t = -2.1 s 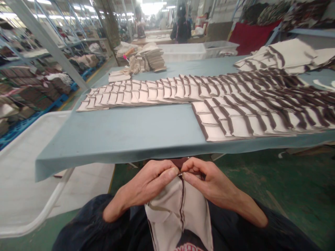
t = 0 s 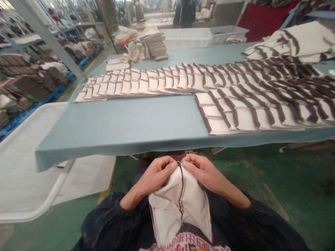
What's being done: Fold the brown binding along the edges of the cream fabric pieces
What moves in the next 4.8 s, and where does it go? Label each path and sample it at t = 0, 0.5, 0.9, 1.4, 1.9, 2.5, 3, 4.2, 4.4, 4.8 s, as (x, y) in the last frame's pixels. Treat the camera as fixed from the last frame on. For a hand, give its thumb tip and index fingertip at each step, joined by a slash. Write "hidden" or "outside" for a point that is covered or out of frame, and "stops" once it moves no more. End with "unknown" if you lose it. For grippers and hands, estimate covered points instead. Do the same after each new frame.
left hand: (181, 163)/(173, 173) (180, 163)/(173, 173) (180, 164)/(172, 174) (177, 164)/(165, 177) (180, 164)/(167, 176) (181, 163)/(171, 176) (180, 165)/(171, 176) (181, 164)/(174, 173) stops

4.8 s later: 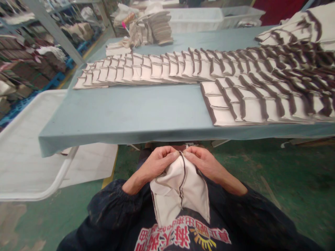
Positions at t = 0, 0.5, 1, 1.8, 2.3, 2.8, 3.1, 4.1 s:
cream fabric piece with brown binding: (180, 185) (179, 183) (178, 183) (177, 180) (180, 183) (181, 188) (182, 186) (202, 173)
left hand: (182, 153)/(174, 161) (181, 151)/(173, 160) (180, 151)/(173, 160) (177, 149)/(171, 158) (182, 153)/(173, 163) (188, 159)/(168, 170) (191, 159)/(170, 168) (201, 153)/(185, 163)
right hand: (182, 152)/(186, 160) (182, 149)/(186, 158) (184, 149)/(181, 154) (180, 150)/(181, 156) (186, 150)/(187, 158) (188, 153)/(187, 161) (186, 151)/(185, 158) (215, 119)/(205, 133)

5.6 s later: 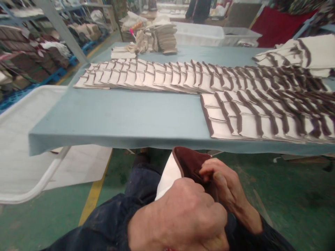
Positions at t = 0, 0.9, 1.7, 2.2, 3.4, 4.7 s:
cream fabric piece with brown binding: (181, 171) (184, 179) (195, 198) (190, 199) (187, 200) (184, 196)
left hand: (213, 223)/(201, 230) (171, 164)/(163, 167) (196, 180)/(194, 172) (195, 177)/(191, 177) (187, 181)/(186, 176) (185, 169)/(180, 170)
right hand: (215, 171)/(202, 176) (205, 169)/(211, 178) (198, 172)/(205, 180) (193, 170)/(195, 171) (190, 169)/(192, 173) (185, 162)/(187, 168)

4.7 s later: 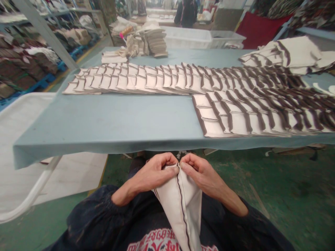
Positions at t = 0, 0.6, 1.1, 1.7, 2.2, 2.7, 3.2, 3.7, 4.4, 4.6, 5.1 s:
cream fabric piece with brown binding: (181, 198) (181, 198) (181, 200) (180, 198) (179, 196) (178, 195) (177, 197) (174, 208) (175, 212) (173, 209) (171, 210)
left hand: (180, 170)/(176, 172) (181, 170)/(176, 171) (181, 171)/(177, 172) (180, 169)/(176, 171) (179, 167)/(175, 170) (179, 166)/(174, 169) (176, 169)/(172, 174) (171, 181)/(167, 187) (164, 183)/(166, 190) (164, 181)/(161, 186) (166, 183)/(159, 185)
right hand: (180, 163)/(182, 169) (181, 165)/(183, 170) (181, 165)/(183, 170) (180, 165)/(182, 170) (180, 164)/(181, 168) (180, 164)/(180, 167) (177, 168)/(178, 169) (174, 182)/(174, 181) (174, 181)/(175, 182) (170, 179)/(173, 182) (168, 180)/(172, 183)

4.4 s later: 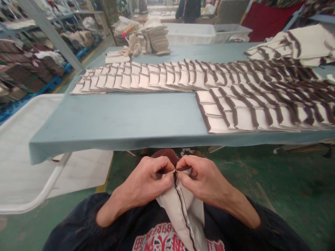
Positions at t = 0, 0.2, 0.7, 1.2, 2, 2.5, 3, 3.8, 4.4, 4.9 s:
left hand: (169, 176)/(171, 182) (169, 174)/(166, 179) (171, 176)/(164, 178) (170, 170)/(166, 174) (173, 173)/(174, 177) (172, 179)/(175, 181) (169, 176)/(167, 183) (172, 173)/(163, 180) (170, 172)/(165, 178) (172, 176)/(166, 183)
right hand: (179, 174)/(180, 176) (174, 173)/(177, 176) (173, 174)/(176, 177) (176, 168)/(176, 172) (180, 173)/(180, 175) (181, 176)/(179, 178) (176, 175)/(177, 179) (176, 171)/(172, 170) (176, 170)/(170, 171) (179, 170)/(174, 176)

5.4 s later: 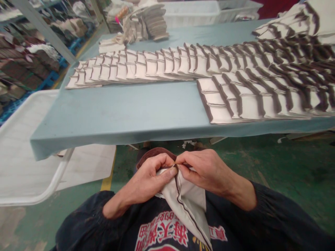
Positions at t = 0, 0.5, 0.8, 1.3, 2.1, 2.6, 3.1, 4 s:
left hand: (179, 169)/(173, 175) (179, 167)/(169, 173) (182, 170)/(170, 175) (184, 170)/(176, 179) (185, 167)/(178, 180) (185, 179)/(174, 188) (182, 182)/(178, 192) (183, 178)/(178, 187)
right hand: (181, 163)/(178, 167) (180, 162)/(174, 164) (182, 166)/(178, 168) (186, 164)/(184, 170) (187, 176)/(184, 176) (190, 186)/(182, 184) (191, 172)/(190, 184) (178, 176)/(197, 185)

